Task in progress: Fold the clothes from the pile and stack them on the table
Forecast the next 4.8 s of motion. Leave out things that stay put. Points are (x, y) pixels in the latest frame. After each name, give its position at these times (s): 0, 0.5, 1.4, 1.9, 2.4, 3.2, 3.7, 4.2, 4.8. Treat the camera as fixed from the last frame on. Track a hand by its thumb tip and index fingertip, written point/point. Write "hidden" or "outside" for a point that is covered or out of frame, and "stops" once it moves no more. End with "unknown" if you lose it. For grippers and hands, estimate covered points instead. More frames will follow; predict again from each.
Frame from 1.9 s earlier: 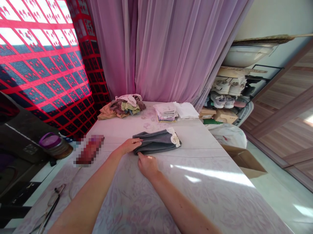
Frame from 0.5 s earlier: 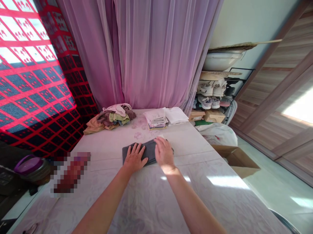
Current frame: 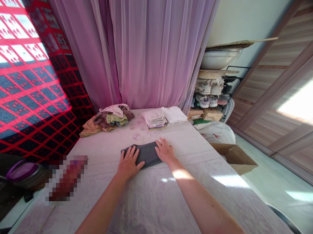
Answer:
dark grey garment with cream lace trim: (146, 154) (145, 155) (144, 122) (147, 113) (150, 107) (154, 113) (153, 113) (154, 114) (156, 116)
left hand: (143, 161)/(139, 150) (124, 157)/(122, 153) (114, 157)/(116, 153) (114, 158)/(116, 154) stops
right hand: (157, 147)/(156, 141) (160, 147)/(166, 144) (152, 106)/(153, 106) unknown

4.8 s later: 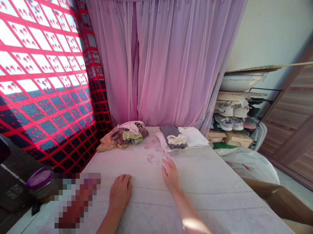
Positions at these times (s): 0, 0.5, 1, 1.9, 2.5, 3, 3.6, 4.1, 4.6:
pale pink striped pants: (131, 127) (131, 127) (131, 127) (135, 128) (138, 158) (144, 173) (148, 183) (171, 187) (172, 185)
light green garment: (132, 136) (132, 136) (132, 136) (132, 136) (123, 155) (131, 147) (131, 147) (131, 147) hidden
mauve-brown garment: (118, 136) (118, 136) (118, 136) (118, 136) (134, 141) (151, 146) (150, 151) (154, 148) hidden
left hand: (127, 182)/(131, 178) (127, 183)/(131, 179) (128, 171)/(131, 171) (136, 132)/(136, 136) (143, 184)/(139, 192) (139, 184)/(140, 181) (133, 178)/(132, 168) (147, 149)/(146, 146) unknown
right hand: (163, 165)/(162, 159) (171, 166)/(169, 164) (174, 164)/(172, 163) (171, 163)/(169, 164) (171, 164)/(168, 164) (168, 176)/(166, 173) (171, 166)/(167, 164) (196, 180)/(194, 179) (197, 177)/(195, 174)

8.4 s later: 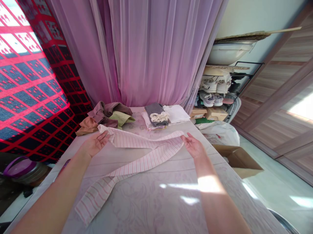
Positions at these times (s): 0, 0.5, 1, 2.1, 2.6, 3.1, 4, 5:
pale pink striped pants: (153, 149) (148, 147) (159, 154) (156, 156) (156, 155) (154, 156) (153, 157) (152, 159)
left hand: (102, 134)/(105, 132) (122, 178)/(125, 167) (113, 172)/(119, 173) (106, 146)/(104, 143) (105, 141)/(104, 137) (113, 134)/(104, 126) (105, 135)/(104, 130) (114, 166)/(115, 163)
right hand: (184, 138)/(186, 134) (175, 140)/(178, 141) unknown

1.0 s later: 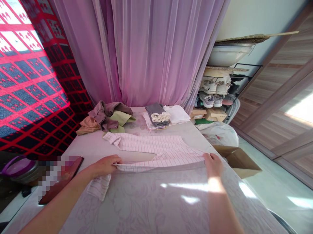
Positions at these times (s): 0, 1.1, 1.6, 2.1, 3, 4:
pale pink striped pants: (159, 153) (156, 156) (156, 154) (154, 155) (154, 156) (152, 158)
left hand: (114, 171)/(120, 171) (107, 145)/(104, 141) (106, 140)/(105, 136) (113, 133)/(104, 125) (106, 134)/(105, 129) (115, 165)/(115, 162)

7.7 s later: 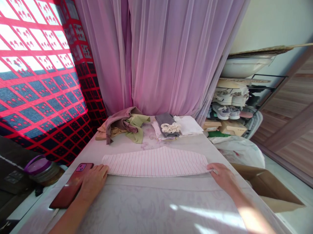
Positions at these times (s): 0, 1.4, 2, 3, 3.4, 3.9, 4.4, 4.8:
left hand: (104, 172)/(108, 172) (108, 167)/(105, 164) (139, 175)/(140, 177) (130, 161)/(133, 157) (128, 157)/(128, 158) (132, 162)/(132, 161) (143, 176)/(143, 177) (142, 177)/(142, 179)
right hand: (212, 170)/(207, 169) (209, 167)/(211, 164) (180, 174)/(177, 176) (166, 148)/(162, 149) (164, 150)/(165, 151) (167, 155)/(165, 155) (176, 174)/(174, 176) (178, 177)/(175, 179)

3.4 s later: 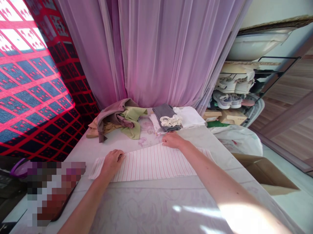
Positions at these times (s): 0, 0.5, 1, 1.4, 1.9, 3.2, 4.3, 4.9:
pale pink striped pants: (152, 163) (151, 163) (154, 161) (155, 161) (153, 162) (157, 161) (160, 161) (157, 161)
left hand: (123, 155)/(124, 156) (128, 161)/(129, 160) (141, 176)/(141, 177) (140, 177)/(141, 179) (159, 168)/(157, 158) (102, 168)/(101, 160) (102, 165)/(99, 166) (102, 159)/(103, 158)
right hand: (163, 145)/(164, 146) (167, 151)/(164, 151) (177, 171)/(175, 173) (179, 174)/(177, 176) (174, 166)/(171, 157) (189, 160)/(189, 154) (181, 165)/(181, 158) (169, 149)/(169, 144)

